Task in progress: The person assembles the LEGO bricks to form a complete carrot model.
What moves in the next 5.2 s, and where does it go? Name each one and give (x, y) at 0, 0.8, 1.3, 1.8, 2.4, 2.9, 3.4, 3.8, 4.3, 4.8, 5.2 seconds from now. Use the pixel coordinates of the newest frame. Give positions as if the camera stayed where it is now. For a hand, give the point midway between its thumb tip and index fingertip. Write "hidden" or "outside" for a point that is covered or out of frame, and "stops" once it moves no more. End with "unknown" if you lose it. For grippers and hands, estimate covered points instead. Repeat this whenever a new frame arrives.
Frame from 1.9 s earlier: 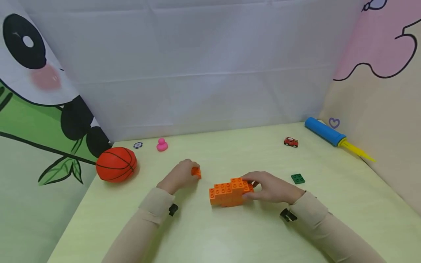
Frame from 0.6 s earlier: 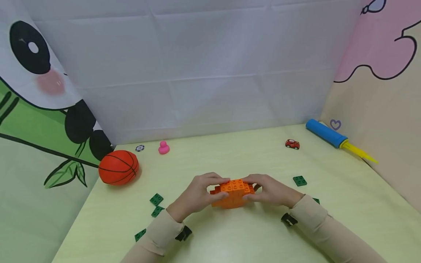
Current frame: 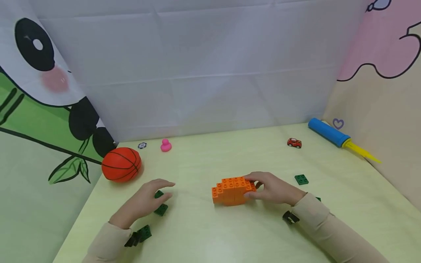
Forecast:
green square brick: (159, 194) (173, 185) (221, 182) stops
green square brick: (161, 210) (161, 210) (161, 210) (161, 210) (161, 210) (165, 206) (174, 202) (210, 176) (234, 178) stops
left hand: (169, 189) (173, 184) (219, 182) (219, 182) (172, 198) (165, 207) (177, 200) (211, 176) (232, 178) stops

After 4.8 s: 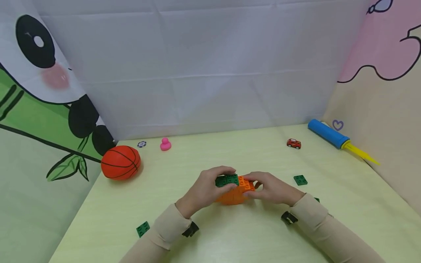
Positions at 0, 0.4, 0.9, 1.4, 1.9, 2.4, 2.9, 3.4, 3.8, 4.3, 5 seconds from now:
green square brick: (317, 200) (317, 200) (317, 200) (314, 200) (312, 199) (250, 176) (241, 179) stops
green square brick: (301, 180) (301, 180) (301, 180) (301, 180) (301, 180) (301, 180) (301, 180) (301, 180) (299, 180) (282, 172) (249, 175)
left hand: (231, 179) (231, 178) (229, 178) (220, 179) stops
right hand: (234, 187) (234, 186) (234, 186) (244, 181) (297, 202) (239, 178) (232, 178) (242, 175) (285, 180) (271, 171) (240, 176)

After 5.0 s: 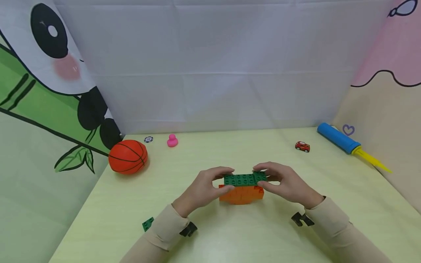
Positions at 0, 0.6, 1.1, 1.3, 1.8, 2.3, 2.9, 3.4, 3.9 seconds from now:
green square brick: (230, 180) (229, 181) (230, 180) (230, 180) (230, 180) (230, 180) (230, 180) (230, 179) (228, 166)
green square brick: (242, 180) (242, 180) (242, 180) (242, 180) (242, 180) (242, 180) (242, 180) (241, 179) (239, 166)
green square brick: (148, 224) (148, 224) (148, 224) (150, 223) (197, 186) (224, 177) (224, 177) (224, 177) (224, 163)
green square brick: (251, 180) (251, 180) (251, 180) (251, 180) (251, 180) (251, 180) (251, 180) (252, 179) (251, 166)
green square brick: (260, 176) (259, 176) (261, 175) (261, 176) (261, 176) (260, 175) (261, 176) (260, 177) (256, 162)
left hand: (229, 179) (226, 179) (161, 217) (155, 221) (198, 184) (224, 177) (225, 177) (221, 184) (219, 183)

